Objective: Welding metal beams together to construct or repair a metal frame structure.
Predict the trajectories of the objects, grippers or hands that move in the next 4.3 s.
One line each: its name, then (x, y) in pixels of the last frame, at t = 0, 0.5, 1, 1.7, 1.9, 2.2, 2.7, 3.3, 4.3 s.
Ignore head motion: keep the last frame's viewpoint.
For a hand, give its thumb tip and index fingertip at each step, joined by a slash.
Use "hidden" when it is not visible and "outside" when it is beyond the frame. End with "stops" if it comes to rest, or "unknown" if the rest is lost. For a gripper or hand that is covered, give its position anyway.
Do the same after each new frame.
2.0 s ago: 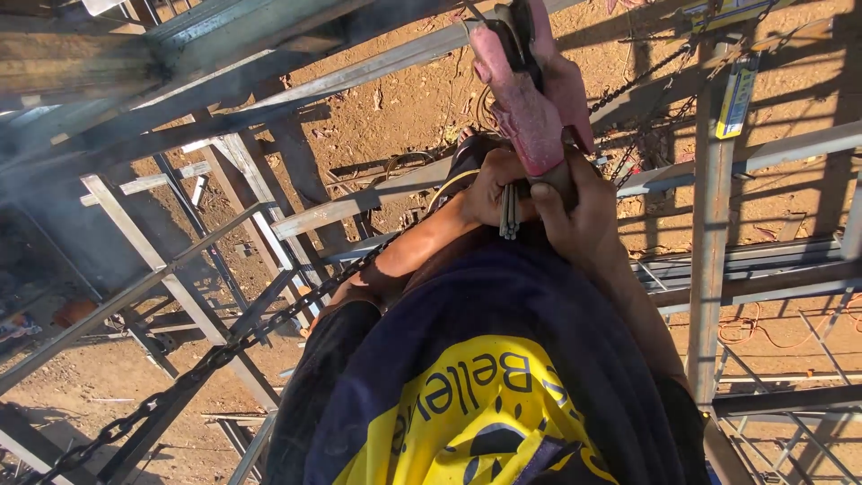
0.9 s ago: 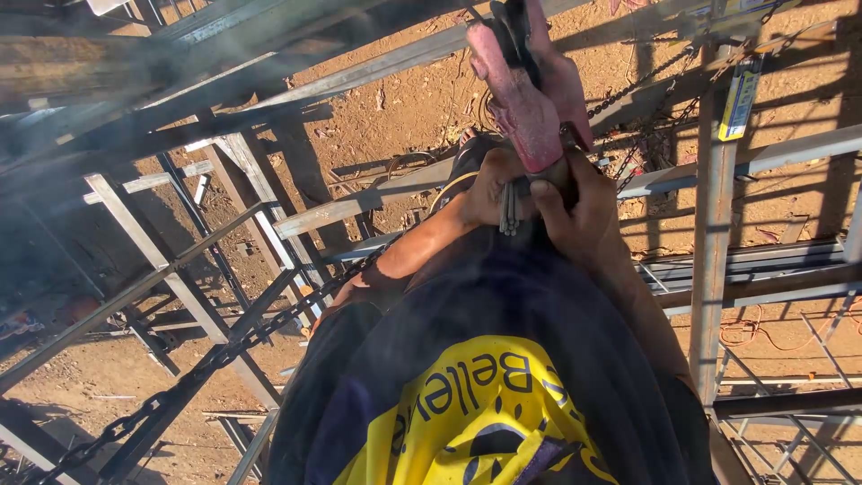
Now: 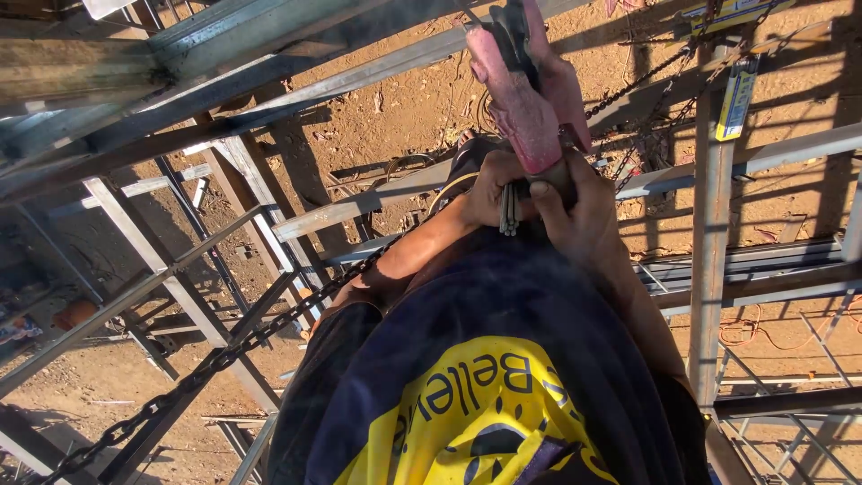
left hand: (548, 201)/(544, 194) (547, 200)/(541, 194) (541, 185)/(542, 192) (546, 196)/(542, 193) (544, 193)/(540, 191) (543, 201)/(534, 193) (544, 195)/(542, 186) (545, 195)/(544, 186) (541, 194)/(518, 187)
right hand: (539, 177)/(545, 158) (540, 182)/(548, 157) (538, 181)/(546, 152) (539, 184)/(548, 152) (535, 177)/(541, 153) (539, 184)/(555, 134) (536, 181)/(555, 130) (540, 176)/(551, 132) (548, 168)/(553, 167)

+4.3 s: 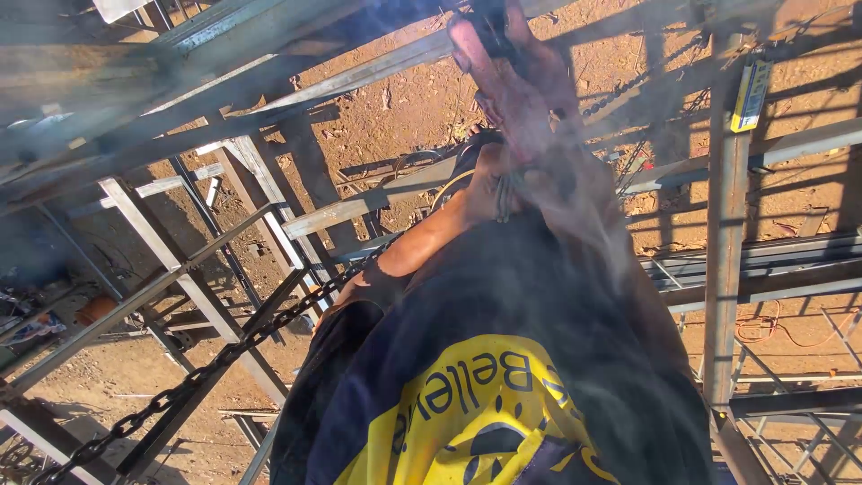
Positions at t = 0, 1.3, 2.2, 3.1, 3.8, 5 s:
pink welding electrode holder: (519, 92) (521, 92) (518, 90) (594, 130) (536, 146) (400, 147)
bundle of grey welding rods: (505, 198) (505, 197) (501, 195) (541, 221) (471, 270) (369, 219)
left hand: (542, 191)/(519, 184) (543, 193)/(548, 177) (541, 189)/(541, 178) (573, 217)/(545, 217) (494, 275)/(478, 275) (375, 235)/(382, 204)
right hand: (550, 164)/(555, 163) (528, 171)/(540, 144) (534, 167)/(537, 144) (604, 190)/(593, 201) (559, 206)/(541, 201) (394, 231)/(417, 196)

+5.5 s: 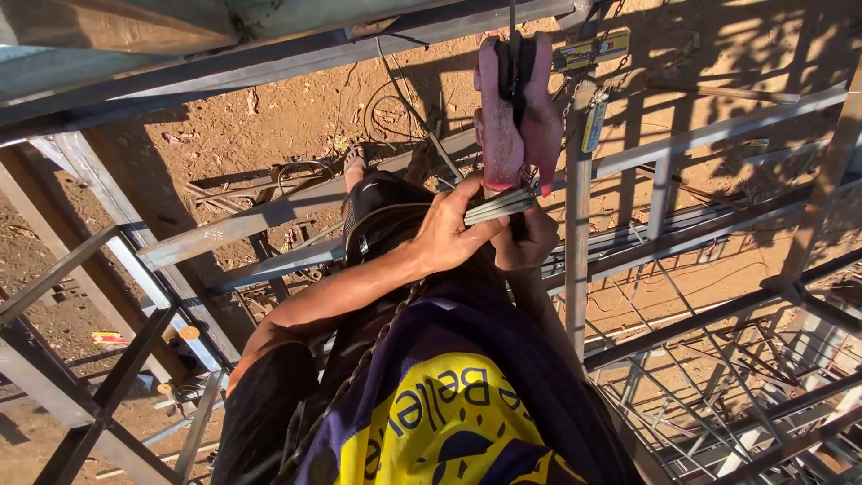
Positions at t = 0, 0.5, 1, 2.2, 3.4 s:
pink welding electrode holder: (516, 128) (505, 120) (500, 107) (495, 107) (498, 114)
bundle of grey welding rods: (496, 207) (499, 194) (497, 180) (489, 176) (488, 189)
left hand: (505, 220)/(495, 195) (511, 200)/(490, 198) (507, 188)/(489, 193) (503, 189)/(489, 194) (503, 197)/(491, 207)
right hand: (505, 218)/(514, 197) (503, 201)/(502, 187) (501, 191)/(506, 177) (491, 191)/(506, 173) (493, 190)/(515, 175)

